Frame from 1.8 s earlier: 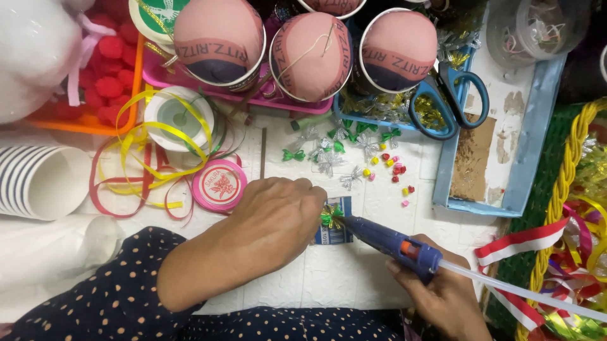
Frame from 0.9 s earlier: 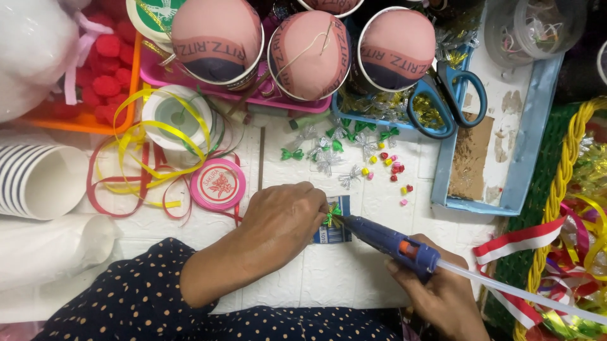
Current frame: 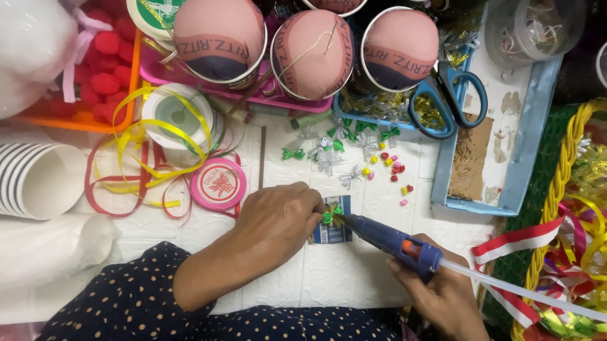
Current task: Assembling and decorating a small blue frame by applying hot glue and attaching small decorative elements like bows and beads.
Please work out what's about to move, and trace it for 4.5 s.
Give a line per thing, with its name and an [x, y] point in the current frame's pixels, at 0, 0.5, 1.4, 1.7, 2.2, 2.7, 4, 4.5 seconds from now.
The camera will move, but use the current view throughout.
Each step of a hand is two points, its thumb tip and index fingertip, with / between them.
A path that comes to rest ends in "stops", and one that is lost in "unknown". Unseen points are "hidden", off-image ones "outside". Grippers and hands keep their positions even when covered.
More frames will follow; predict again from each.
blue hot glue gun: [398, 244] [396, 246] [411, 253] [417, 255] [415, 254] [418, 253] [413, 258] [422, 257]
small yellow bead: [365, 171] [365, 171] [365, 171] [359, 176] [348, 183] [335, 192] [316, 209] hidden
left hand: [317, 217]/[316, 213] [319, 217]/[316, 215] [337, 189]/[336, 184] [345, 175]/[353, 181] [345, 166]/[356, 174] [330, 192]/[337, 185] [305, 205]/[315, 200] [287, 195]/[290, 187]
right hand: [395, 266]/[400, 244] [393, 267]/[398, 245] [400, 267]/[404, 266] [406, 269]/[410, 270] [405, 269]/[408, 265] [405, 269]/[410, 263] [399, 274]/[408, 257] [407, 272]/[414, 258]

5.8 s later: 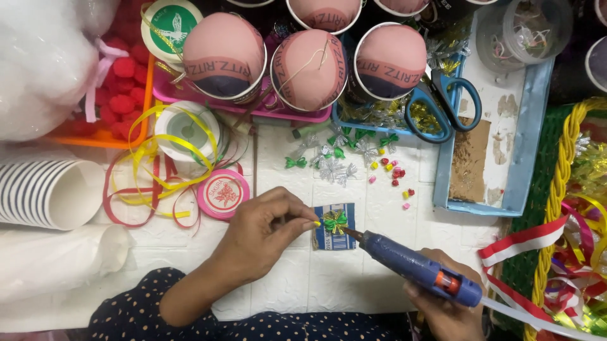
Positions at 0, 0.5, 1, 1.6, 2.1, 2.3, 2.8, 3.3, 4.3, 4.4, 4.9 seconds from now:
blue hot glue gun: [419, 269] [412, 275] [409, 270] [409, 269] [409, 266] [407, 266] [408, 263] [409, 261] [421, 254] [421, 255] [409, 258]
small yellow bead: [316, 224] [327, 228] [329, 230] [329, 230] [330, 230] [330, 228] [331, 229] [331, 228] [329, 220] [330, 220] hidden
left hand: [309, 222]/[313, 219] [323, 230]/[325, 226] [325, 229]/[328, 227] [325, 225]/[328, 229] [325, 225]/[327, 231] [326, 225]/[328, 228] [327, 225]/[328, 227] [327, 224]/[328, 226] [322, 217]/[323, 220] [325, 217]/[323, 219] [331, 217]/[327, 217]
right hand: [403, 283]/[409, 270] [397, 287]/[400, 283] [396, 282]/[398, 276] [398, 280]/[400, 279] [398, 277]/[406, 284] [397, 278]/[406, 286] [397, 276]/[402, 278] [398, 276]/[404, 279] [411, 271]/[416, 266] [412, 272]/[416, 263] [402, 273]/[404, 270]

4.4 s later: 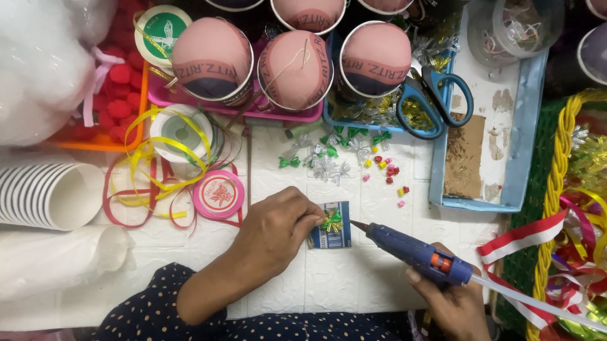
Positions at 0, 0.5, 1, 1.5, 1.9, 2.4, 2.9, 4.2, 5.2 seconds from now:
blue hot glue gun: [419, 254] [407, 258] [411, 256] [412, 255] [411, 255] [411, 255] [411, 254] [508, 205] [510, 206]
small yellow bead: [375, 149] [375, 149] [375, 149] [375, 149] [375, 149] [375, 149] [375, 149] [375, 149] [388, 165]
left hand: [319, 216]/[318, 218] [326, 217]/[323, 217] [327, 217]/[324, 215] [304, 221]/[317, 224] [304, 222]/[319, 226] [325, 219]/[329, 211] [326, 219]/[324, 220] [359, 188]/[363, 176] [384, 161]/[385, 157]
right hand: [410, 272]/[415, 262] [400, 272]/[402, 270] [403, 271]/[404, 266] [404, 270]/[404, 262] [404, 271]/[405, 260] [404, 271]/[407, 266] [404, 269]/[406, 260] [483, 215]/[484, 217] [484, 214]/[488, 214]

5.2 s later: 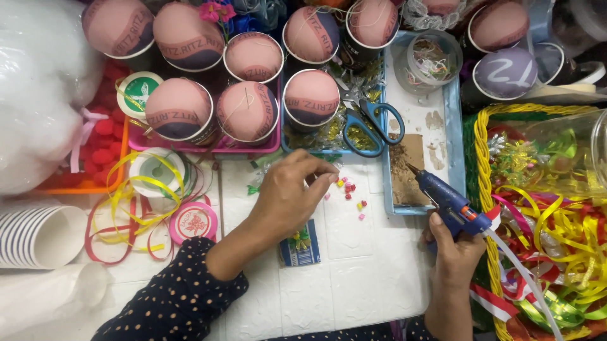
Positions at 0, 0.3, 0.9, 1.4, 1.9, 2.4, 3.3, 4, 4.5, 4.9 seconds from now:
blue hot glue gun: [453, 206] [455, 207] [454, 205] [454, 205] [455, 205] [457, 206] [392, 253] [356, 255] stops
small yellow bead: [337, 178] [310, 195] [270, 204] [267, 202] [268, 204] [269, 207] [279, 222] [281, 221] stops
left hand: [332, 175]/[335, 172] [307, 195]/[311, 191] [266, 206]/[272, 198] [263, 204]/[268, 196] [264, 205]/[271, 197] [264, 208]/[273, 201] [273, 222]/[279, 215] [277, 221]/[281, 215] stops
right hand: [434, 215]/[439, 216] [434, 214]/[436, 217] [434, 215]/[436, 214] [433, 214]/[434, 223] [435, 214]/[439, 213] [438, 214]/[442, 214] [378, 267]/[381, 253] [343, 268]/[347, 259] [340, 266]/[343, 263] [345, 266]/[350, 264]

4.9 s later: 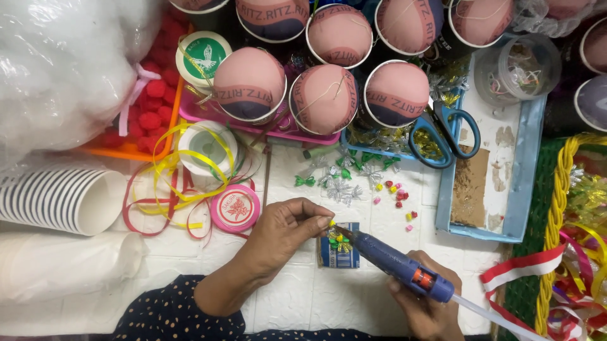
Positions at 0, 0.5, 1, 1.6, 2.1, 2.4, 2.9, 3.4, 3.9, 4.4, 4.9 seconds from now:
blue hot glue gun: [402, 267] [400, 267] [402, 267] [403, 267] [405, 266] [457, 269] [526, 232] [522, 222] [521, 224] [514, 228] [502, 229]
small yellow bead: [332, 223] [332, 223] [332, 223] [332, 224] [332, 223] [331, 221] [334, 232] [338, 230] [338, 228] [313, 212] [305, 201]
left hand: [329, 223]/[331, 216] [329, 223]/[331, 216] [329, 223]/[331, 216] [329, 223]/[331, 217] [329, 224]/[332, 217] [328, 222]/[331, 216] [332, 230]/[336, 226] [336, 229]/[340, 225] [337, 228]/[340, 224] [310, 213]/[315, 207] [301, 200]/[307, 195]
right hand: [389, 280]/[393, 277] [387, 283]/[397, 277] [389, 286]/[403, 278] [410, 288]/[408, 271] [390, 282]/[397, 278] [437, 279]/[445, 265] [501, 247]/[510, 236] [506, 244]/[504, 236] [503, 242]/[499, 237] [499, 245]/[495, 241] [498, 249]/[492, 238]

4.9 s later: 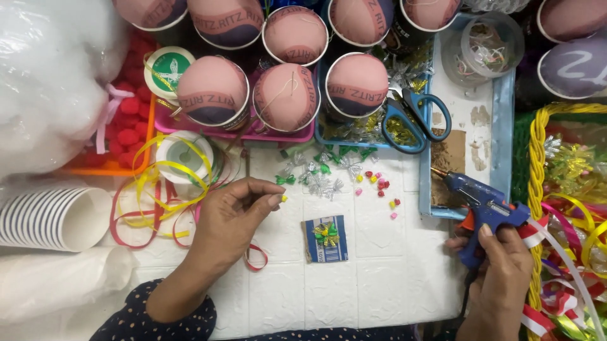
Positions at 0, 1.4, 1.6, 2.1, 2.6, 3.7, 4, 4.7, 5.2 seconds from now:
blue hot glue gun: [484, 207] [484, 207] [484, 208] [482, 205] [481, 205] [501, 217] [492, 227] [428, 237] [417, 236]
small yellow bead: [284, 198] hidden hidden hidden [281, 180] stops
small pink bead: [358, 191] [358, 191] [358, 191] [358, 191] [358, 191] [336, 204] [329, 208] [327, 236] [326, 257]
left hand: [276, 197]/[283, 191] [278, 181]/[284, 176] [279, 181]/[285, 176] [279, 182]/[285, 176] [277, 180]/[281, 168] [354, 185]/[344, 194] [324, 208]/[324, 208] [322, 261]/[323, 261] [318, 258]/[323, 256]
right hand: [482, 227]/[476, 217] [483, 228]/[475, 224] [483, 228]/[475, 223] [481, 228]/[474, 218] [481, 228]/[475, 219] [495, 243]/[496, 227] [486, 254]/[493, 234] [433, 260]/[435, 241] [423, 260]/[426, 240]

